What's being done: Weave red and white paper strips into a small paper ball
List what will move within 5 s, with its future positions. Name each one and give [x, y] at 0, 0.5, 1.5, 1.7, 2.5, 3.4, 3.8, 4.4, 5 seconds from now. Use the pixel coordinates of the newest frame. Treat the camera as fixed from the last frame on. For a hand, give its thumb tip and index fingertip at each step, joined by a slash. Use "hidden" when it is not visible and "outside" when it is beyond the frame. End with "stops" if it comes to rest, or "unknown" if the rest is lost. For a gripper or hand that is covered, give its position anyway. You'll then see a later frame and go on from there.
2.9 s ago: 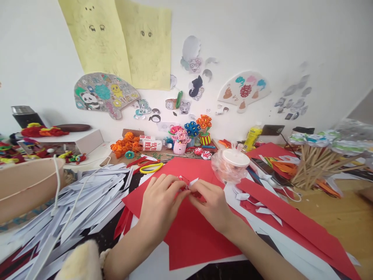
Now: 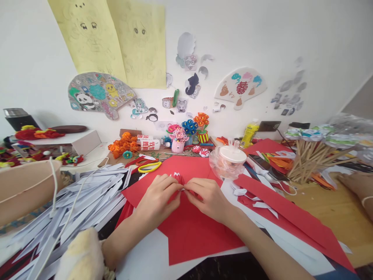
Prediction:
folded white paper strip: [182, 189] [181, 189] [182, 189] [184, 188] [177, 199] [190, 184] [191, 184] [190, 179] [190, 178]
left hand: [179, 191]/[185, 191] [180, 190]/[179, 196] [180, 190]/[180, 195] [180, 192]/[182, 194] [173, 196]/[173, 202] [184, 184]/[184, 186] [184, 184]/[187, 189] [186, 184]/[188, 188] [186, 180]/[185, 185]
right hand: [187, 192]/[184, 194] [186, 190]/[182, 192] [186, 192]/[183, 193] [188, 190]/[184, 193] [187, 195]/[181, 203] [190, 187]/[190, 186] [192, 186]/[192, 188] [191, 179]/[193, 184] [188, 185]/[192, 183]

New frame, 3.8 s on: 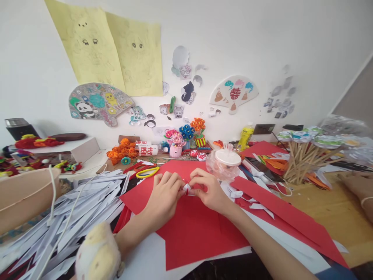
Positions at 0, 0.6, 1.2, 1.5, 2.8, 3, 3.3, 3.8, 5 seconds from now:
red and white woven paper ball: [184, 184] [184, 184] [184, 184] [184, 184] [187, 188] [189, 184] [190, 188] [191, 191] [198, 203]
folded white paper strip: [188, 188] [187, 183] [186, 182] [185, 187] [186, 185] [189, 188] [192, 191] [192, 192] [197, 209]
left hand: [181, 188]/[184, 193] [183, 188]/[185, 192] [182, 184]/[182, 189] [183, 184]/[180, 193] [180, 183]/[179, 191] [181, 185]/[181, 193] [186, 185]/[184, 194] [188, 189]/[187, 196] [198, 200]/[191, 209]
right hand: [189, 190]/[189, 192] [188, 183]/[189, 187] [185, 189]/[189, 187] [187, 190]/[187, 195] [181, 195]/[184, 172] [184, 194]/[183, 176] [183, 200]/[181, 184] [182, 210]/[179, 183] [196, 216]/[194, 212]

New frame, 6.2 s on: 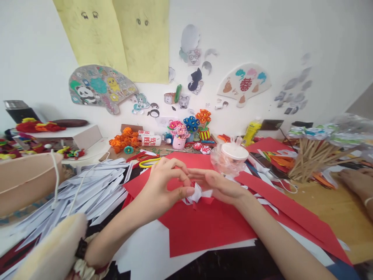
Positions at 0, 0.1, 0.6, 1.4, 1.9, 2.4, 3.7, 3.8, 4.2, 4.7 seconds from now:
red and white woven paper ball: [192, 195] [191, 196] [194, 201] [201, 202] [199, 208] [203, 208] [205, 191] [204, 195] [201, 204] [202, 195]
left hand: [199, 187]/[189, 193] [197, 186]/[188, 194] [193, 188]/[188, 195] [202, 188]/[194, 199] [197, 193]/[191, 202] [208, 212]/[202, 215] [199, 192]/[197, 202] [200, 189]/[196, 196] [201, 192]/[194, 205] [199, 199]/[201, 187]
right hand: [207, 177]/[184, 173] [206, 177]/[183, 177] [201, 201]/[188, 201] [210, 210]/[189, 201] [205, 220]/[196, 215] [211, 213]/[197, 211] [207, 199]/[192, 193] [206, 205]/[193, 198] [201, 217]/[196, 211] [213, 220]/[191, 173]

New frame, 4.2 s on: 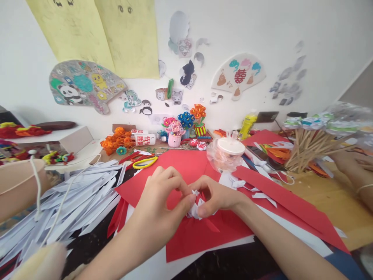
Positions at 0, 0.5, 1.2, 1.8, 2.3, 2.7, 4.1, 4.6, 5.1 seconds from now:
red and white woven paper ball: [197, 205] [197, 196] [180, 184] [181, 184] [180, 183] [181, 182] [181, 177] [180, 175] [179, 173]
left hand: [196, 193]/[190, 207] [195, 201]/[197, 188] [181, 181]/[179, 181] [186, 187]/[178, 180] [186, 185]/[176, 181] [186, 182]/[176, 180] [182, 184]/[178, 168] [178, 180]/[174, 168] [177, 178]/[171, 173]
right hand: [198, 220]/[192, 212] [210, 223]/[185, 173] [184, 188]/[188, 184] [183, 185]/[189, 186] [184, 182]/[188, 177] [186, 187]/[188, 176] [183, 190]/[179, 168] [181, 190]/[179, 170] [184, 193]/[192, 168]

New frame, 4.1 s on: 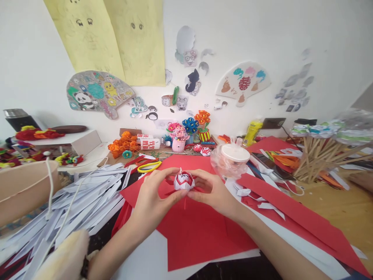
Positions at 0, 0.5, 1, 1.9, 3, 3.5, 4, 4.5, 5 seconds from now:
red and white woven paper ball: [184, 182] [184, 181] [182, 178] [190, 193] [194, 218] [192, 213] [195, 218] [196, 214] [197, 217]
left hand: [185, 189]/[181, 173] [181, 186]/[178, 173] [181, 183]/[175, 178] [189, 196]/[189, 190] [192, 197]/[184, 203] [193, 200]/[187, 213] [194, 196]/[189, 215] [199, 211]/[192, 211] [203, 208]/[191, 214]
right hand: [186, 196]/[182, 174] [184, 196]/[183, 175] [187, 199]/[195, 174] [194, 184]/[183, 184] [198, 207]/[177, 187] [199, 214]/[185, 215] [201, 229]/[190, 224] [201, 210]/[191, 218] [204, 224]/[193, 223]

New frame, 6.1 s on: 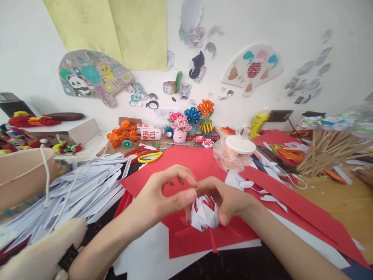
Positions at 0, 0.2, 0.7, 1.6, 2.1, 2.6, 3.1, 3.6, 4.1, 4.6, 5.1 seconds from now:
red and white woven paper ball: [204, 213] [202, 216] [202, 197] [186, 173] [185, 173] [189, 178] [190, 179] [188, 175] [189, 174] [191, 182] [190, 183]
left hand: [201, 191]/[195, 193] [209, 204]/[200, 199] [196, 192]/[190, 175] [188, 183]/[189, 163] [188, 177]/[188, 165] [194, 181]/[193, 171] [195, 184]/[193, 171] [192, 177]/[192, 173] [186, 174]/[191, 167] [191, 179]/[197, 174] [197, 187]/[198, 182]
right hand: [226, 231]/[185, 209] [222, 245]/[179, 191] [216, 228]/[194, 173] [191, 183]/[193, 163] [194, 180]/[195, 173] [195, 177]/[202, 181] [197, 176]/[203, 180] [205, 162]/[207, 163] [196, 171]/[195, 166] [194, 180]/[199, 181] [193, 176]/[198, 183]

